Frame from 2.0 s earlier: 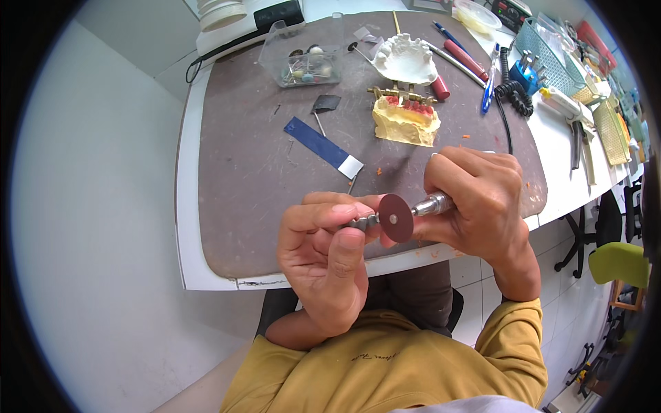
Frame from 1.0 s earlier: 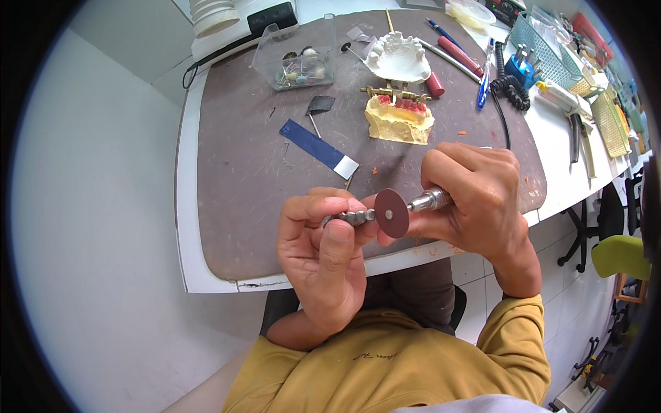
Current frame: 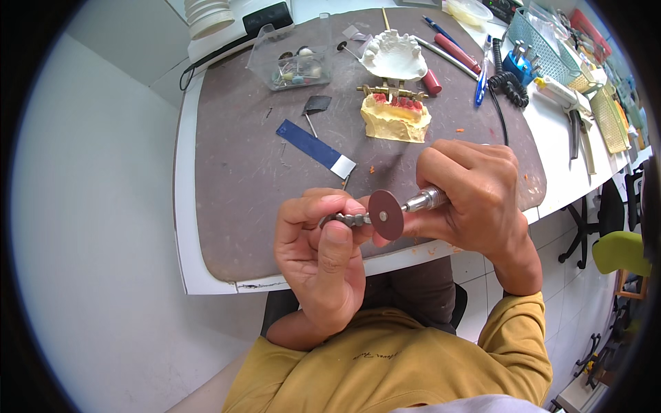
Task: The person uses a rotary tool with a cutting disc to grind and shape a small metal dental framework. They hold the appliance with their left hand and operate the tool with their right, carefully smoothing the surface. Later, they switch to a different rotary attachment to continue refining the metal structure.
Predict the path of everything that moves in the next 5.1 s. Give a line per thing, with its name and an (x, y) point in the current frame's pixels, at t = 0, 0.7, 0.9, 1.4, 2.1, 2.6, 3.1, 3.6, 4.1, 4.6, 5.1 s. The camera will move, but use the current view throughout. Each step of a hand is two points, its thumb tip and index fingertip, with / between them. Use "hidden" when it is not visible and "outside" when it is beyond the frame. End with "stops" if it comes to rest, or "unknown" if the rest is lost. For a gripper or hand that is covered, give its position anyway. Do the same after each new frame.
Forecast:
left hand: (329, 232)/(327, 197) (331, 235)/(330, 202) (332, 237)/(330, 204) (330, 239)/(332, 205) (338, 240)/(333, 203) (352, 241)/(340, 208) (350, 241)/(338, 211) (352, 243)/(340, 210) (354, 243)/(342, 210) (345, 240)/(338, 208) (346, 240)/(338, 205)

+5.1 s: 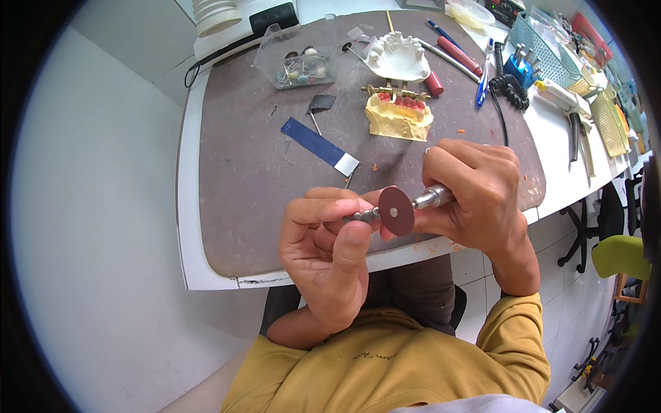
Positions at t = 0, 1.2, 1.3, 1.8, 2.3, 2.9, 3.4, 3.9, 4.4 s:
silver metal dental bridge framework: (362, 216) (360, 217) (360, 217) (364, 216) (371, 215) (373, 214) (372, 215) (367, 213) (370, 198)
rotary handpiece with red-brown cutting disc: (437, 196) (436, 197) (436, 196) (435, 198) (438, 193) (440, 193) (439, 194) (437, 194) (452, 186)
left hand: (350, 233)/(343, 199) (350, 236)/(343, 204) (350, 235)/(343, 204) (357, 236)/(349, 202) (354, 234)/(356, 200) (357, 231)/(359, 199) (361, 232)/(359, 200) (352, 230)/(351, 202) (340, 208)/(349, 184)
right hand: (384, 232)/(442, 187) (385, 229)/(446, 190) (385, 229)/(446, 190) (384, 233)/(445, 190) (384, 229)/(441, 186) (386, 224)/(444, 188) (386, 226)/(444, 187) (386, 225)/(446, 189) (393, 217)/(456, 183)

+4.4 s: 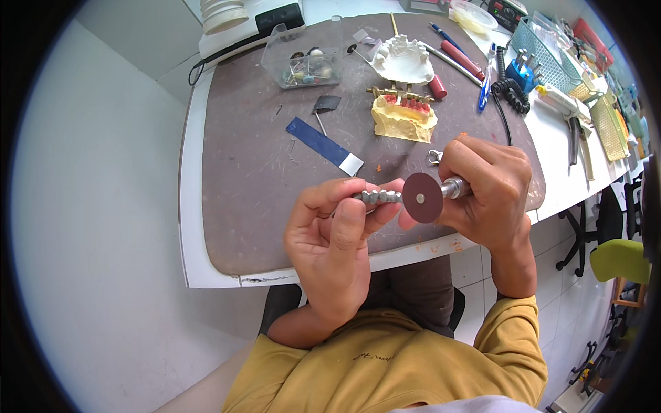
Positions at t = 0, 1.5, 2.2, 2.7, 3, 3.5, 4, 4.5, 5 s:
silver metal dental bridge framework: (376, 197) (389, 199) (387, 207) (356, 179) (383, 201) (369, 198) (376, 197) (374, 199) (378, 207)
rotary handpiece with red-brown cutting disc: (455, 187) (461, 182) (511, 153) (490, 175) (456, 157) (450, 176) (449, 182) (446, 187) (445, 190)
left hand: (347, 206)/(355, 183) (358, 215)/(371, 184) (368, 223)/(360, 193) (359, 202)/(340, 189) (403, 207)/(379, 192) (381, 208)/(359, 184) (381, 208)/(357, 179) (371, 216)/(348, 186) (381, 220)/(352, 200)
right hand: (397, 217)/(459, 184) (400, 210)/(460, 177) (449, 158)/(486, 136) (449, 192)/(462, 157) (406, 191)/(419, 145) (401, 225)/(450, 171) (399, 210)/(453, 176) (398, 221)/(454, 179) (396, 223)/(453, 184)

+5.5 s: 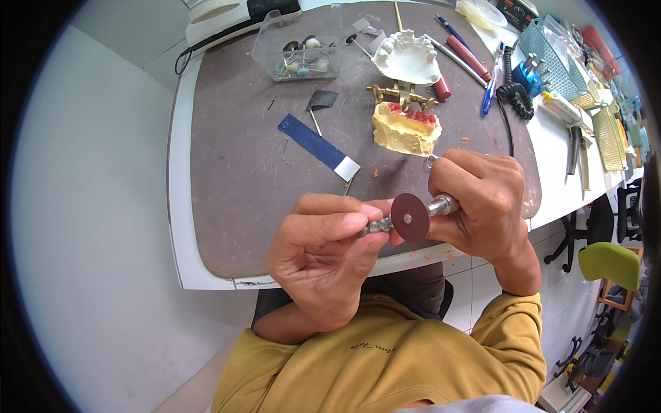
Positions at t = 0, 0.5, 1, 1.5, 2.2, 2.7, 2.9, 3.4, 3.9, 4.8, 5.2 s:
left hand: (379, 239)/(350, 220) (381, 241)/(354, 220) (384, 243)/(354, 222) (383, 245)/(355, 227) (385, 247)/(355, 231) (382, 247)/(352, 224) (382, 246)/(352, 225) (370, 239)/(343, 210) (366, 233)/(339, 210) (370, 238)/(343, 212) (374, 235)/(339, 214)

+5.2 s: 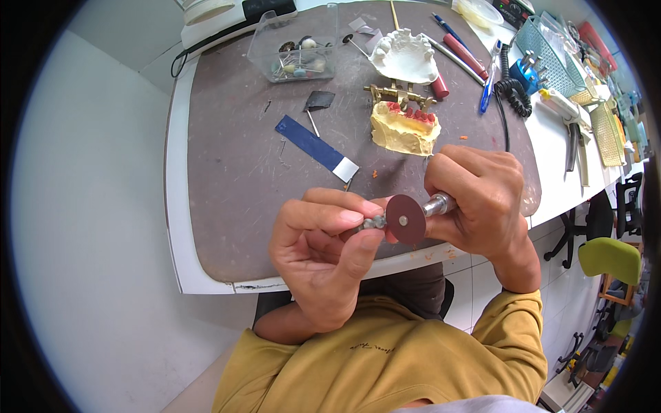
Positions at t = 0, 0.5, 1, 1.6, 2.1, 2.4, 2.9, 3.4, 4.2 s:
silver metal dental bridge framework: (371, 223) (375, 224) (374, 226) (374, 225) (370, 225) (372, 227) (367, 202) (359, 206) (363, 212)
rotary handpiece with red-brown cutting disc: (440, 203) (444, 202) (443, 204) (443, 206) (441, 206) (439, 207) (458, 195) (438, 195) (436, 198)
left hand: (374, 237)/(339, 217) (375, 240)/(343, 217) (375, 240)/(340, 219) (375, 243)/(348, 214) (371, 242)/(350, 219) (375, 243)/(354, 221) (349, 215)/(334, 190) (346, 216)/(330, 192) (352, 230)/(337, 200)

